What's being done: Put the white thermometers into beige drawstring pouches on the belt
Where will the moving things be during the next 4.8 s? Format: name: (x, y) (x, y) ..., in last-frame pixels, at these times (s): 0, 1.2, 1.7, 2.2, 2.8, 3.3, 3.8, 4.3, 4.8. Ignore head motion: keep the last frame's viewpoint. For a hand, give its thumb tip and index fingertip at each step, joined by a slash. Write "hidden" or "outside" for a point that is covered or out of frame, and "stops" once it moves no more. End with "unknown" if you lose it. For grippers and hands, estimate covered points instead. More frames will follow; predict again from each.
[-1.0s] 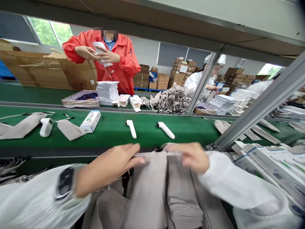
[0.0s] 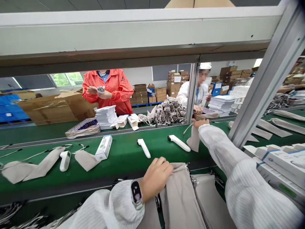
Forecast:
white thermometer: (144, 148) (144, 148) (144, 148) (166, 139) (169, 143) hidden hidden hidden hidden
white thermometer: (65, 160) (65, 160) (65, 160) (65, 160) (65, 160) (65, 160) (65, 160) (65, 160) (117, 152)
beige drawstring pouch: (180, 194) (147, 193) (194, 145) (186, 141) hidden hidden hidden hidden hidden
beige drawstring pouch: hidden (177, 204) (177, 204) (172, 207) (162, 207) (166, 201) (180, 135) (207, 142) (207, 142)
beige drawstring pouch: hidden hidden hidden hidden hidden outside outside (134, 218) (122, 225)
left hand: (171, 171)/(171, 175) (161, 150)/(160, 153) (172, 149)/(176, 146) (169, 175)/(169, 177) (165, 161)/(163, 164) (149, 173)/(142, 184) (138, 186)/(141, 179) (133, 195)/(130, 198) (123, 184)/(122, 193)

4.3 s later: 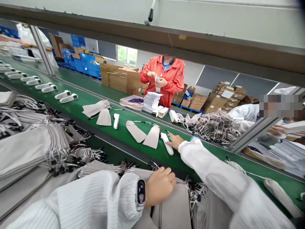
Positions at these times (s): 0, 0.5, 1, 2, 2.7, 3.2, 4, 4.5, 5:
white thermometer: (167, 144) (193, 147) hidden hidden hidden hidden hidden hidden hidden
white thermometer: (116, 121) (116, 121) (116, 121) (116, 121) (116, 121) (178, 126) hidden hidden hidden
beige drawstring pouch: (174, 209) (188, 216) (183, 202) (203, 163) hidden hidden (275, 198) (275, 198) hidden
beige drawstring pouch: hidden hidden hidden outside (182, 221) (180, 216) (184, 198) (187, 169) (188, 157)
left hand: (175, 187)/(171, 187) (190, 178)/(186, 186) (197, 161)/(193, 165) outside (179, 190)/(185, 183) (182, 188)/(179, 190) (199, 160)/(194, 162) (249, 192)/(237, 194) (179, 197)/(181, 191)
right hand: (168, 144)/(170, 137) (193, 146)/(202, 124) (198, 159)/(188, 169) (202, 151)/(206, 146) (166, 137)/(167, 134) (178, 129)/(189, 112) (207, 166)/(193, 163) unknown

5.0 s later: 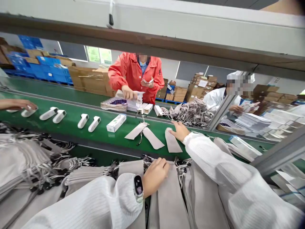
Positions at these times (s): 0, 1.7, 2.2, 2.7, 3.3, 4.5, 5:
white thermometer: (94, 124) (94, 124) (94, 124) (128, 121) (208, 130) hidden hidden
beige drawstring pouch: (173, 141) (199, 144) stops
beige drawstring pouch: (170, 198) hidden hidden hidden (193, 191) (208, 163) (231, 149)
left hand: (169, 175)/(170, 170) (171, 177)/(166, 171) (172, 182)/(171, 181) unknown

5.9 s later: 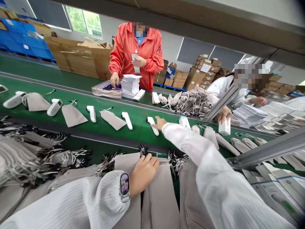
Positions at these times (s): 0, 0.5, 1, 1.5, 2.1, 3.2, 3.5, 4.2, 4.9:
white thermometer: (153, 125) (175, 128) hidden hidden hidden hidden hidden hidden hidden
white thermometer: (127, 120) (127, 120) (127, 120) (127, 120) (156, 126) (135, 132) hidden hidden hidden
white thermometer: (91, 113) (91, 113) (91, 113) (91, 113) (91, 113) (91, 113) (91, 113) (91, 113) (155, 117)
beige drawstring pouch: (160, 197) (175, 197) (162, 210) (175, 199) (245, 154) stops
beige drawstring pouch: hidden hidden hidden hidden (130, 189) (120, 194) (112, 209) (185, 131) (192, 136)
beige drawstring pouch: hidden hidden hidden hidden hidden hidden hidden (132, 195) (131, 201)
left hand: (156, 168)/(156, 171) (169, 155)/(163, 161) (174, 147)/(172, 150) (182, 149)/(182, 150) (128, 161)/(136, 158) (126, 151)/(125, 156) (131, 150)/(128, 152) (127, 162)/(127, 157) (132, 163)/(130, 168)
right hand: (155, 123)/(157, 119) (176, 126)/(181, 108) (176, 152)/(172, 164) (173, 161)/(168, 148) (155, 127)/(157, 119) (137, 128)/(140, 122) (144, 147)/(144, 161) (182, 119)/(186, 115) (152, 110)/(161, 96)

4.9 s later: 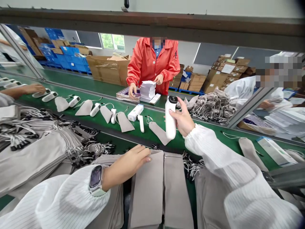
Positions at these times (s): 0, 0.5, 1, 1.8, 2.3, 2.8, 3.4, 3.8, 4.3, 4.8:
white thermometer: (141, 123) (141, 123) (141, 123) (162, 120) (156, 132) hidden hidden hidden hidden hidden
white thermometer: (113, 116) (113, 116) (113, 116) (113, 116) (113, 116) (113, 116) (113, 116) (145, 120) (140, 123) (145, 162)
beige drawstring pouch: (218, 140) (265, 152) stops
beige drawstring pouch: (148, 190) (130, 201) (172, 175) (260, 158) stops
beige drawstring pouch: hidden hidden (143, 191) (143, 191) (142, 193) (139, 194) (189, 136) (215, 146) stops
beige drawstring pouch: hidden hidden hidden hidden hidden hidden (146, 187) (145, 186) (146, 183) (142, 193)
left hand: (149, 157)/(147, 161) (149, 147)/(148, 151) (170, 157)/(167, 163) (137, 161)/(143, 158) (144, 156)/(143, 162) (140, 151)/(139, 152) (141, 159)/(145, 155) (141, 162)/(143, 163) (149, 154)/(147, 159) (147, 162)/(146, 160)
right hand: (168, 111)/(177, 99) (154, 143)/(151, 157) (156, 155)/(153, 146) (161, 122)/(162, 116) (160, 119)/(168, 109) (165, 142)/(162, 145) (189, 124)/(194, 119) (150, 125)/(151, 121) (161, 119)/(165, 114) (158, 163)/(154, 159)

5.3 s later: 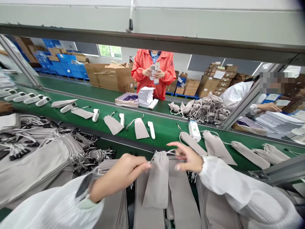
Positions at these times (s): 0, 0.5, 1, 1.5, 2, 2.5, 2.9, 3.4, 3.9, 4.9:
white thermometer: (152, 130) (152, 130) (162, 128) (166, 144) hidden hidden hidden hidden hidden hidden
white thermometer: (122, 119) (122, 119) (122, 119) (122, 119) (122, 119) (122, 119) (122, 119) (159, 119) hidden hidden
beige drawstring pouch: (157, 180) (176, 135) (208, 136) stops
beige drawstring pouch: hidden (146, 193) (146, 193) (147, 200) (145, 193) (173, 178) (194, 130) (204, 135) stops
beige drawstring pouch: hidden hidden hidden hidden hidden hidden (152, 185) (151, 183) (150, 186) (197, 139)
left hand: (154, 162)/(148, 174) (144, 168)/(148, 166) (144, 171)/(148, 168) (150, 170)/(148, 172) (151, 150)/(150, 152) (170, 161)/(169, 157) (150, 165)/(153, 161) (146, 163)/(148, 166) (152, 154)/(151, 157) (175, 168)/(174, 167)
right hand: (172, 170)/(165, 151) (175, 127)/(179, 123) (160, 127)/(163, 121) (158, 138)/(165, 125) (154, 148)/(153, 157) (161, 155)/(159, 144) (173, 129)/(176, 124) (159, 117)/(165, 108) (155, 141)/(154, 152) (194, 129)/(197, 127)

